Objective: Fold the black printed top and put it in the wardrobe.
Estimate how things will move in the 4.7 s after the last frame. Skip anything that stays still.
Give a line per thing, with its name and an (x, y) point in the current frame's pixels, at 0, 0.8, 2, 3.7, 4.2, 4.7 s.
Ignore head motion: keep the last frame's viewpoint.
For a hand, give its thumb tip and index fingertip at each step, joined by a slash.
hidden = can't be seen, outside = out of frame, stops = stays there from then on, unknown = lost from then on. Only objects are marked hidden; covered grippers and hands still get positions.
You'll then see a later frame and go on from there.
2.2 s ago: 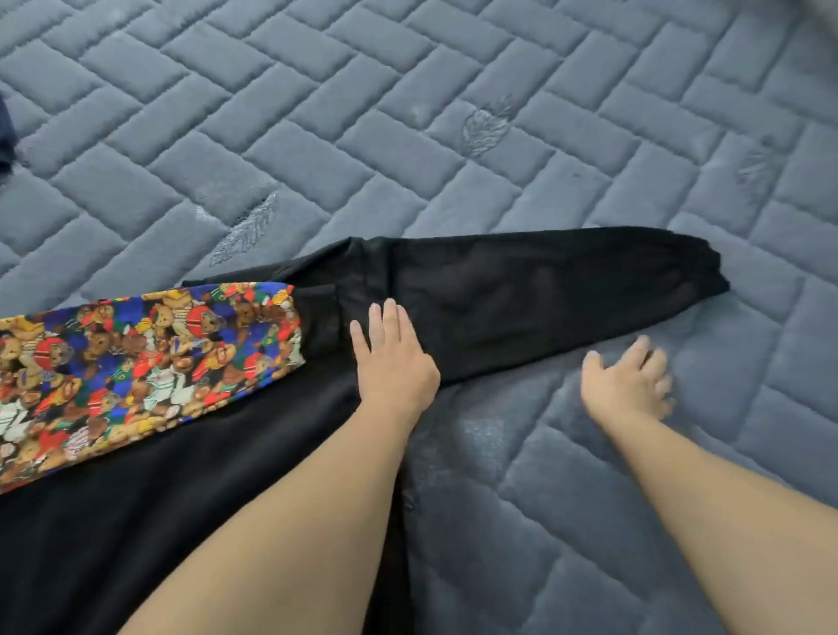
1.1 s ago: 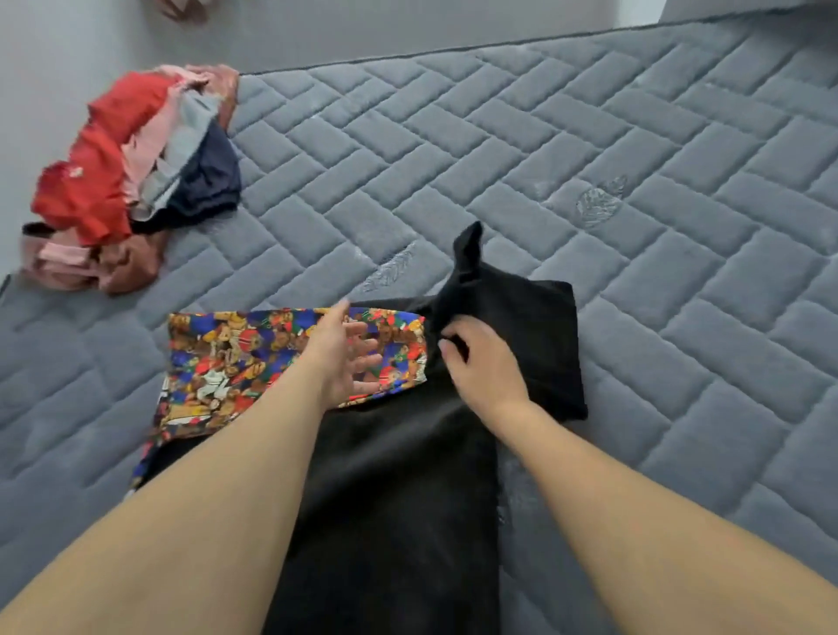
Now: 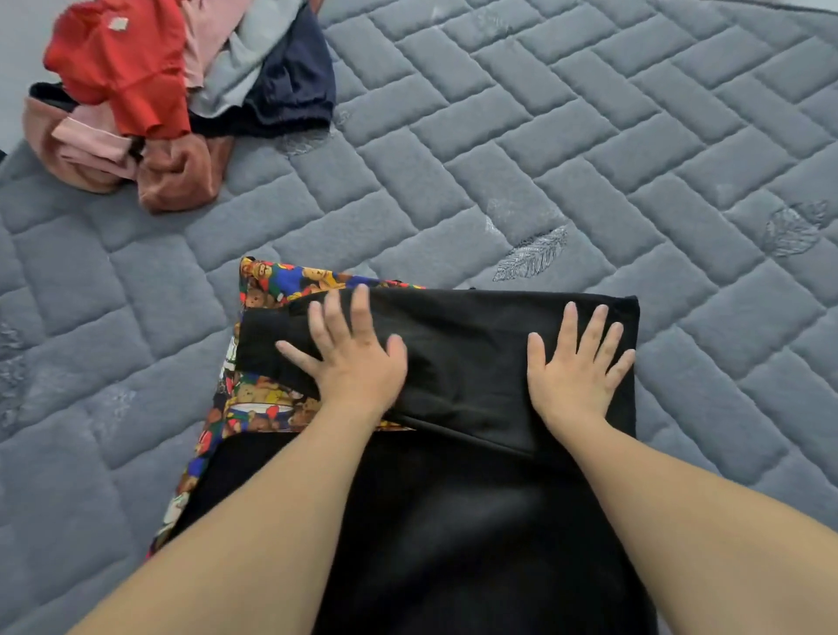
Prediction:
black top with teddy bear print: (426, 452) (446, 419) (418, 528) hidden (429, 427) (413, 403)
left hand: (393, 335)/(359, 285) (426, 371)/(393, 293) (385, 485)/(356, 437) unknown
right hand: (535, 339)/(575, 308) (539, 325)/(575, 299) (490, 499)/(517, 445) unknown

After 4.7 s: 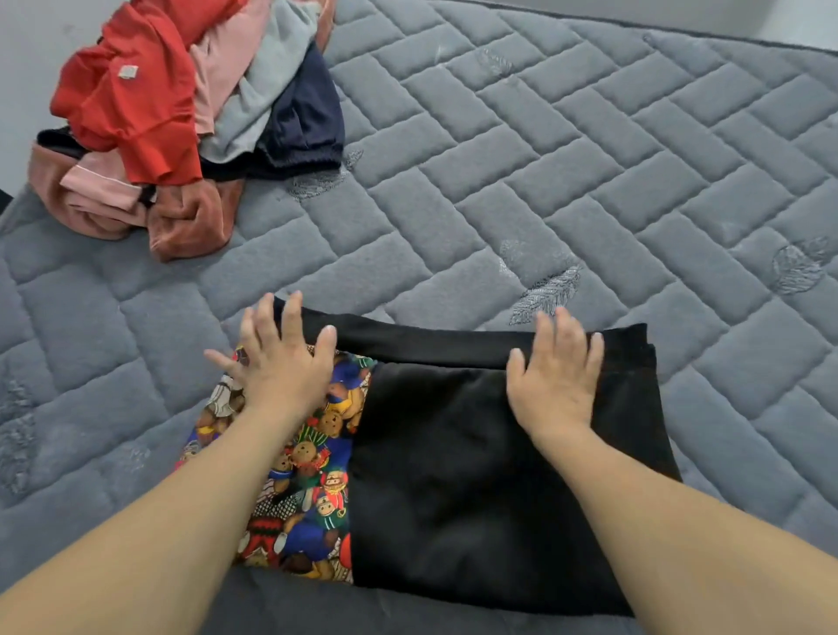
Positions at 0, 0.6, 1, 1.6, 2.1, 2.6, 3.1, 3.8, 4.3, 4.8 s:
black top with teddy bear print: (439, 458) (424, 444) (441, 446) (422, 467) (361, 522) hidden hidden (333, 562) (366, 614) (220, 605)
left hand: (325, 327)/(296, 296) (340, 332)/(315, 300) (339, 425)/(323, 376) (255, 522)/(212, 464) (206, 560)/(216, 559) unknown
right hand: (519, 352)/(550, 315) (459, 363)/(478, 332) (461, 363)/(479, 333) (430, 365)/(447, 326) (226, 397)/(252, 388) unknown

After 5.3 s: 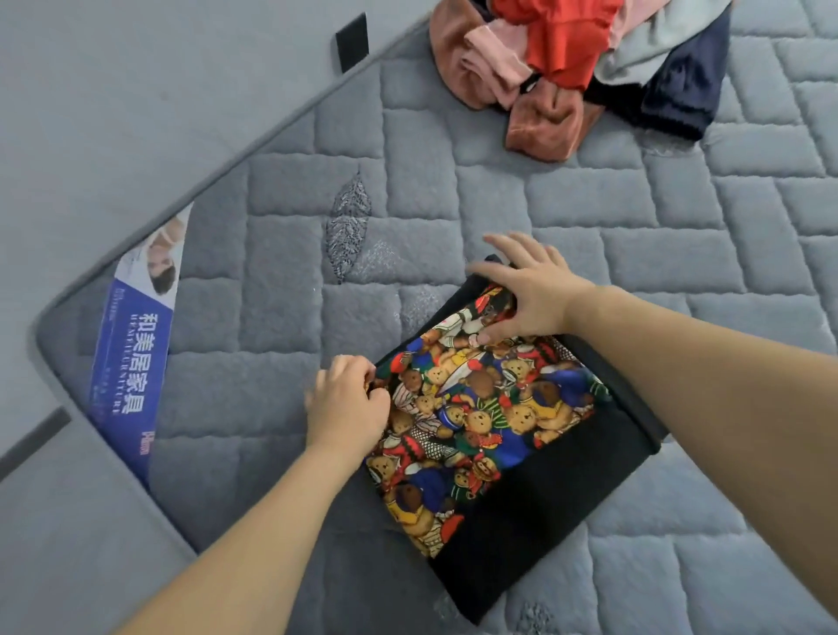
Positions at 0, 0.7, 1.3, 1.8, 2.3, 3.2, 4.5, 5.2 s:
black top with teddy bear print: (498, 439) (514, 438) (506, 439) (505, 422) (526, 431) (461, 450) hidden hidden
left hand: (373, 385)/(375, 376) (373, 364)/(376, 357) (411, 386)/(402, 334) (522, 423)/(499, 350) (521, 431)/(499, 355) (292, 411)/(289, 411) unknown
right hand: (476, 336)/(466, 264) (488, 315)/(521, 306) (503, 288)/(522, 305) (510, 284)/(524, 299) (588, 324)/(614, 302) (458, 332)/(476, 331) unknown

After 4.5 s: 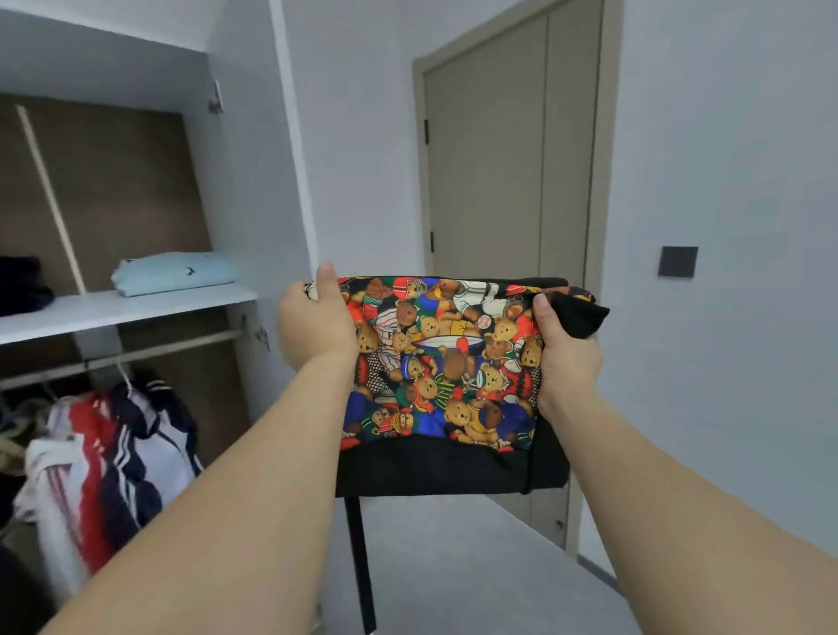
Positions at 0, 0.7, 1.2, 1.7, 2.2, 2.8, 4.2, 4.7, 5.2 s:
black top with teddy bear print: (452, 386) (27, 399) outside outside outside outside outside outside outside
left hand: (314, 262)/(326, 303) outside outside outside outside outside outside outside outside
right hand: (532, 297)/(540, 316) (130, 276)/(164, 306) outside outside (3, 302)/(15, 308) outside outside outside outside

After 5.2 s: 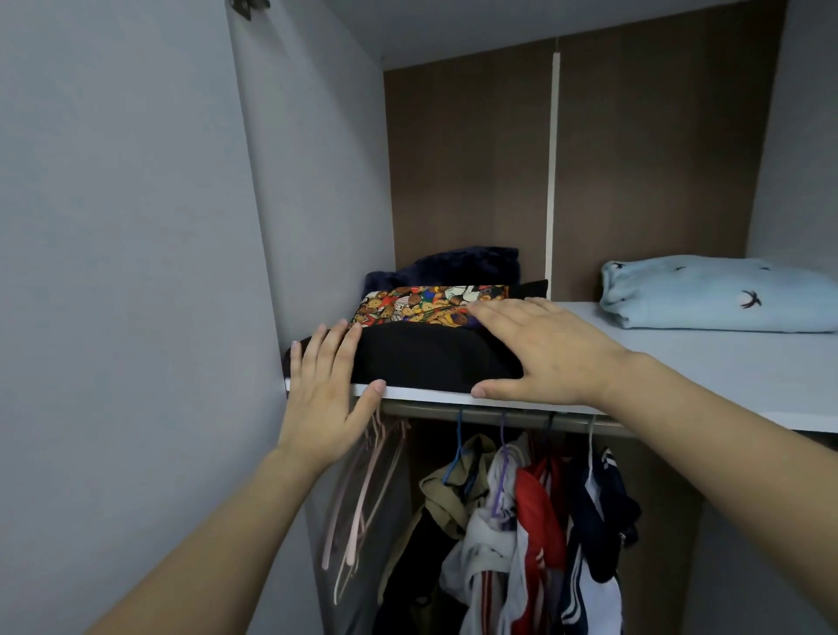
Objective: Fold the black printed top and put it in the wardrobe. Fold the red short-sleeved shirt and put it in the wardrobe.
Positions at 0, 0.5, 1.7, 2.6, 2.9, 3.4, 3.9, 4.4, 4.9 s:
left hand: (378, 375)/(357, 323) (435, 353)/(413, 288) unknown
right hand: (470, 388)/(467, 299) (567, 343)/(576, 254) unknown

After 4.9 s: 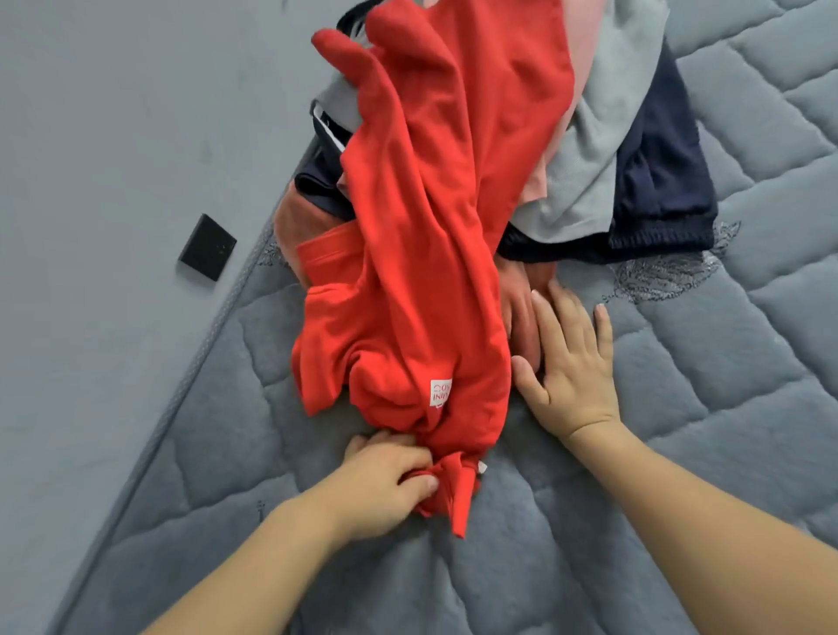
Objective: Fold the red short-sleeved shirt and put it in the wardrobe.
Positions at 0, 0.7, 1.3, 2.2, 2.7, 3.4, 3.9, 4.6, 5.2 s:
red short-sleeved polo shirt: (426, 242) (464, 464) outside outside hidden hidden outside hidden outside
left hand: (439, 473)/(426, 483) outside outside outside outside unknown
right hand: (511, 351)/(535, 296) outside outside outside outside unknown

